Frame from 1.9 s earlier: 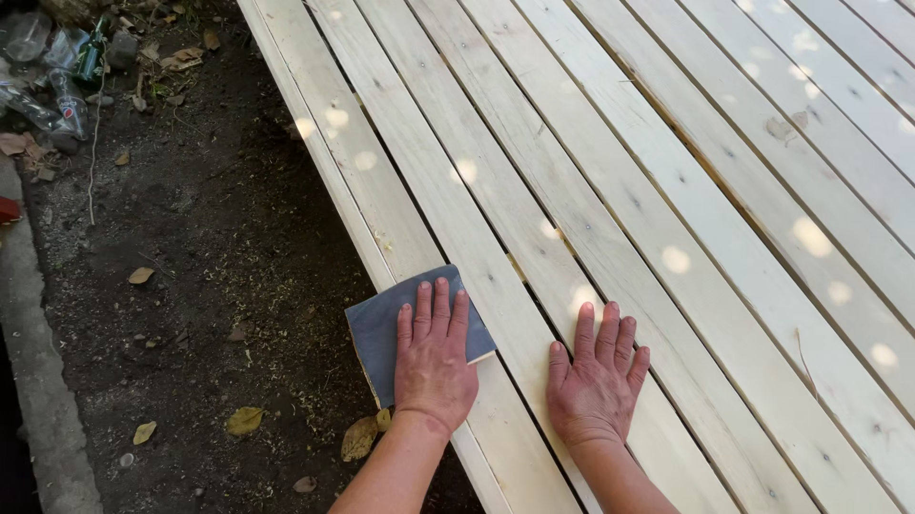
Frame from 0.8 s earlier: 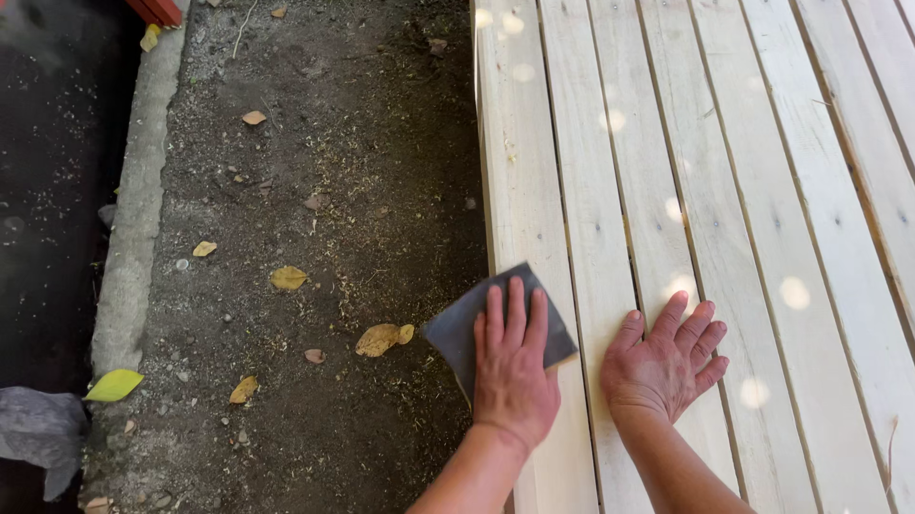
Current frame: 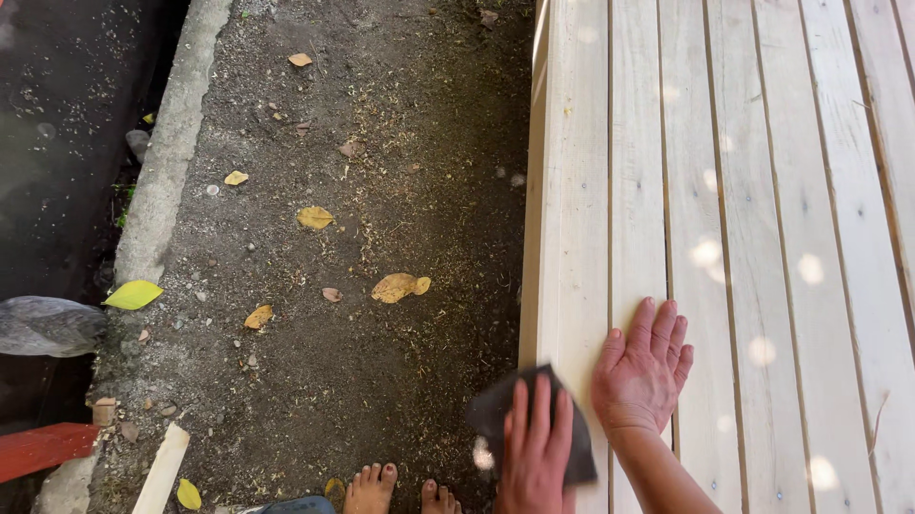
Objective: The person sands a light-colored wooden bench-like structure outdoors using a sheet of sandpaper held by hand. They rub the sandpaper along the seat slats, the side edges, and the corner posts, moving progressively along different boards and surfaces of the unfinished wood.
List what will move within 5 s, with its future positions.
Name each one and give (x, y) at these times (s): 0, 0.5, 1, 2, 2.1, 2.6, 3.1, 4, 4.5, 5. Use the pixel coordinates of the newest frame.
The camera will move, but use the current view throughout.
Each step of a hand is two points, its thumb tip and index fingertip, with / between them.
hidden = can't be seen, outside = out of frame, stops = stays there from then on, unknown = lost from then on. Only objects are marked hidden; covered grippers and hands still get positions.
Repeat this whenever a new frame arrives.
gray sandpaper sheet: (532, 428) (542, 303) (548, 346) (520, 412) (515, 361) (517, 361) (514, 403) (533, 341) (537, 302) (526, 308)
left hand: (514, 426)/(509, 376) (586, 350)/(567, 279) (399, 465)/(400, 443) (400, 467)/(395, 451) (405, 468)/(399, 453) (403, 467)/(398, 451) (399, 476)/(399, 458) (536, 338)/(535, 309) (543, 300)/(532, 266) (570, 311)/(541, 262)
right hand: (615, 331)/(653, 299) (618, 329)/(655, 298) (623, 332)/(661, 301) (586, 298)/(648, 277) (589, 297)/(650, 275) (590, 298)/(651, 278) (590, 299)/(652, 280) (578, 317)/(641, 296) (570, 321)/(637, 301) (567, 319)/(633, 301)

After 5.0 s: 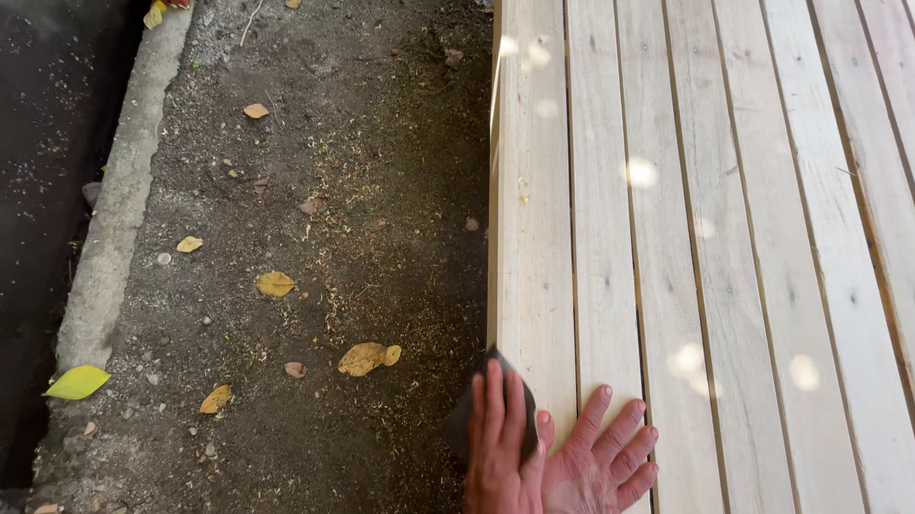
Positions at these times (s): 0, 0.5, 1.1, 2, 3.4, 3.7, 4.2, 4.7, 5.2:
gray sandpaper sheet: (493, 410) (493, 344) (497, 317) (517, 190) (507, 280) (488, 247) (487, 270) (489, 306) (498, 337)
left hand: (542, 410)/(507, 355) (546, 363)/(522, 301) (536, 348)/(520, 286) (542, 211)/(520, 155) (526, 287)/(495, 236) (492, 243)/(527, 259) (495, 264)/(521, 275) (498, 300)/(517, 305) (494, 328)/(503, 325)
right hand: (542, 406)/(612, 384) (542, 411)/(604, 389) (532, 410)/(592, 375) (557, 249)/(583, 211) (572, 247)/(579, 217) (573, 247)/(583, 214) stops

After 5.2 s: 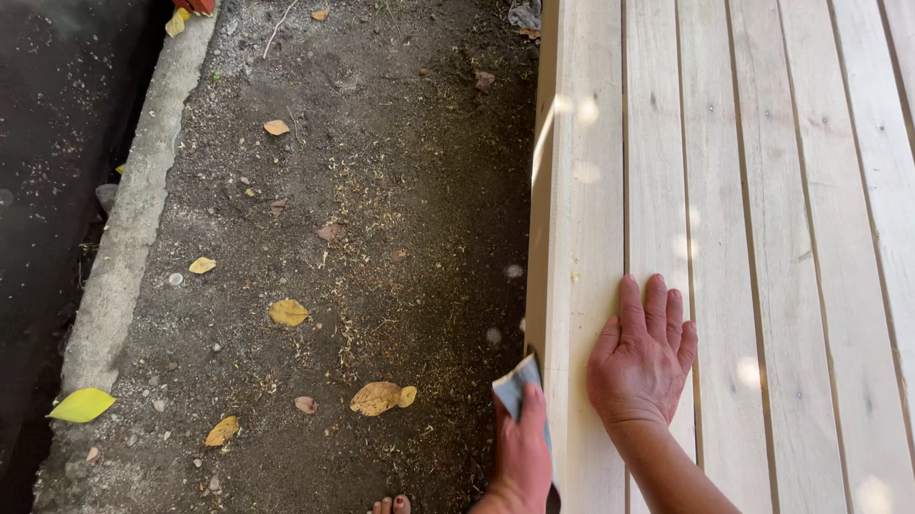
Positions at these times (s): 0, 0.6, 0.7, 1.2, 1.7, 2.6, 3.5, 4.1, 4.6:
gray sandpaper sheet: (522, 397) (515, 412) (512, 380) (509, 412) (504, 450) (516, 342) (539, 364) (550, 300) (543, 310)
left hand: (519, 390)/(526, 382) (525, 411)/(540, 425) (520, 390)/(540, 414) (524, 411)/(552, 432) (519, 439)/(529, 456) (522, 354)/(552, 374) (547, 361)/(524, 319) (561, 307)/(548, 250) (569, 342)/(553, 289)
right hand: (616, 319)/(631, 277) (612, 316)/(633, 275) (612, 314)/(634, 273) (613, 313)/(634, 272) (611, 314)/(633, 273) (607, 325)/(630, 283) (601, 344)/(626, 301) (597, 360)/(620, 325) (596, 234)/(617, 195)

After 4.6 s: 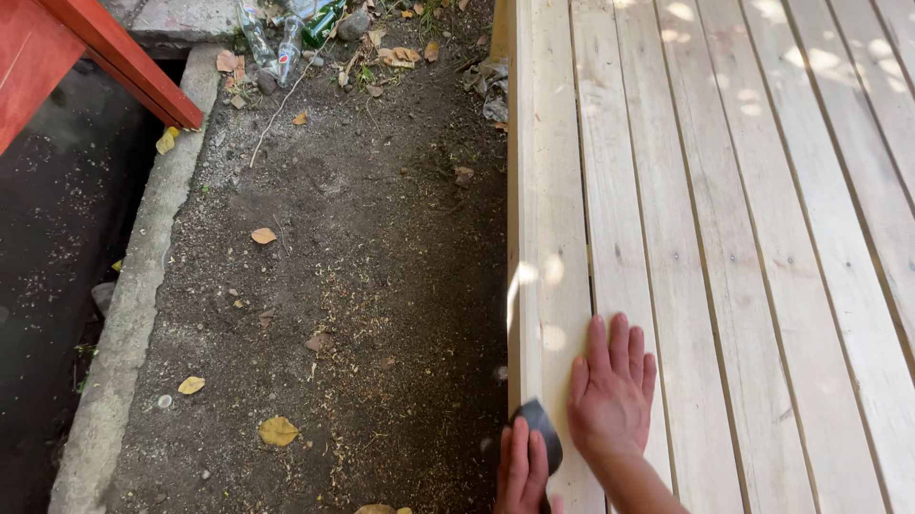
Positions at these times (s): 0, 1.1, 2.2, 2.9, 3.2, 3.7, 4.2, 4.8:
gray sandpaper sheet: (533, 443) (538, 425) (510, 397) (501, 326) (511, 416) (516, 462) (516, 469) (517, 478)
left hand: (562, 476)/(541, 422) (576, 427)/(535, 368) (515, 382)/(528, 377) (509, 343)/(541, 349) (504, 386)/(527, 381) (391, 431)/(374, 440) stops
right hand: (580, 360)/(598, 318) (566, 288)/(602, 251) stops

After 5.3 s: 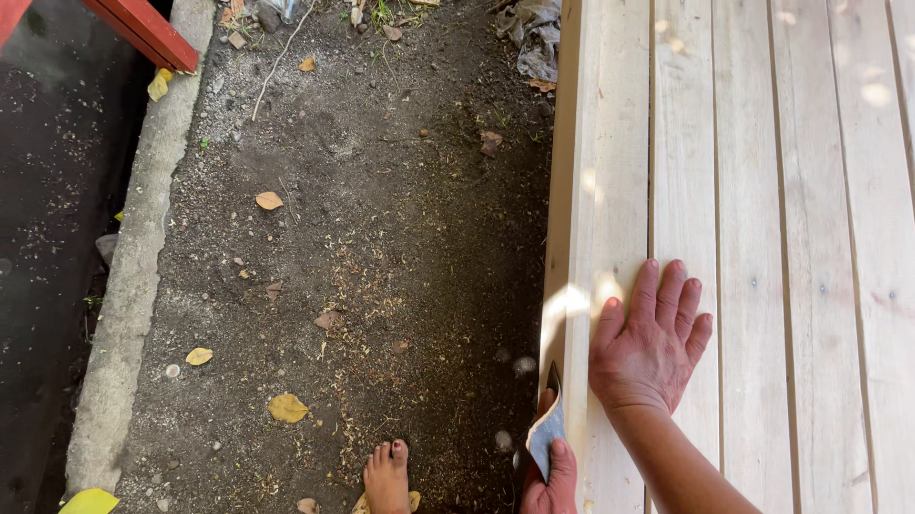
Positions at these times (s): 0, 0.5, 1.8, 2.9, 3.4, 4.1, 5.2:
gray sandpaper sheet: (546, 425) (561, 398) (530, 441) (565, 347) (565, 311) (545, 470) outside
left hand: (403, 420)/(389, 424) (399, 419)/(388, 426) (396, 438)/(397, 444) (577, 398)/(543, 334) (588, 377)/(599, 307) (561, 494)/(593, 438) (437, 440)/(410, 407)
right hand: (613, 301)/(658, 262) (617, 301)/(662, 262) (608, 329)/(646, 287) (604, 346)/(633, 307) (695, 341)/(691, 302) (684, 343)/(682, 303) (683, 340)/(683, 301)

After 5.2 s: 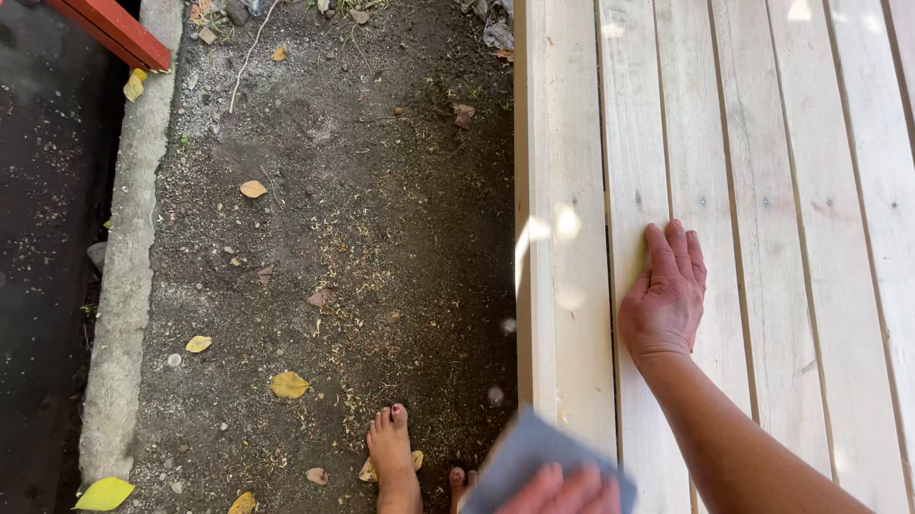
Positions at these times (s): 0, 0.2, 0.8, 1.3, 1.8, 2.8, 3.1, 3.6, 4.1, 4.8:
gray sandpaper sheet: (543, 474) (549, 475) (531, 267) (534, 256) (536, 295) (529, 268) (530, 143) (537, 175) (565, 257) (549, 165)
left hand: (434, 387)/(407, 363) (454, 400)/(434, 369) (560, 323)/(579, 258) (551, 303)/(574, 241) (565, 327)/(570, 265) (557, 314)/(580, 250) (568, 191)/(575, 126) (563, 223)/(587, 162) (579, 304)/(621, 243) (566, 212)/(594, 125)
right hand: (652, 264)/(649, 229) (653, 264)/(651, 229) (654, 270)/(653, 232) (648, 225)/(670, 186) (643, 233)/(664, 196) (649, 250)/(669, 214) (648, 252)/(669, 218) (611, 331)/(621, 283) outside/(547, 450) (599, 113)/(628, 57)

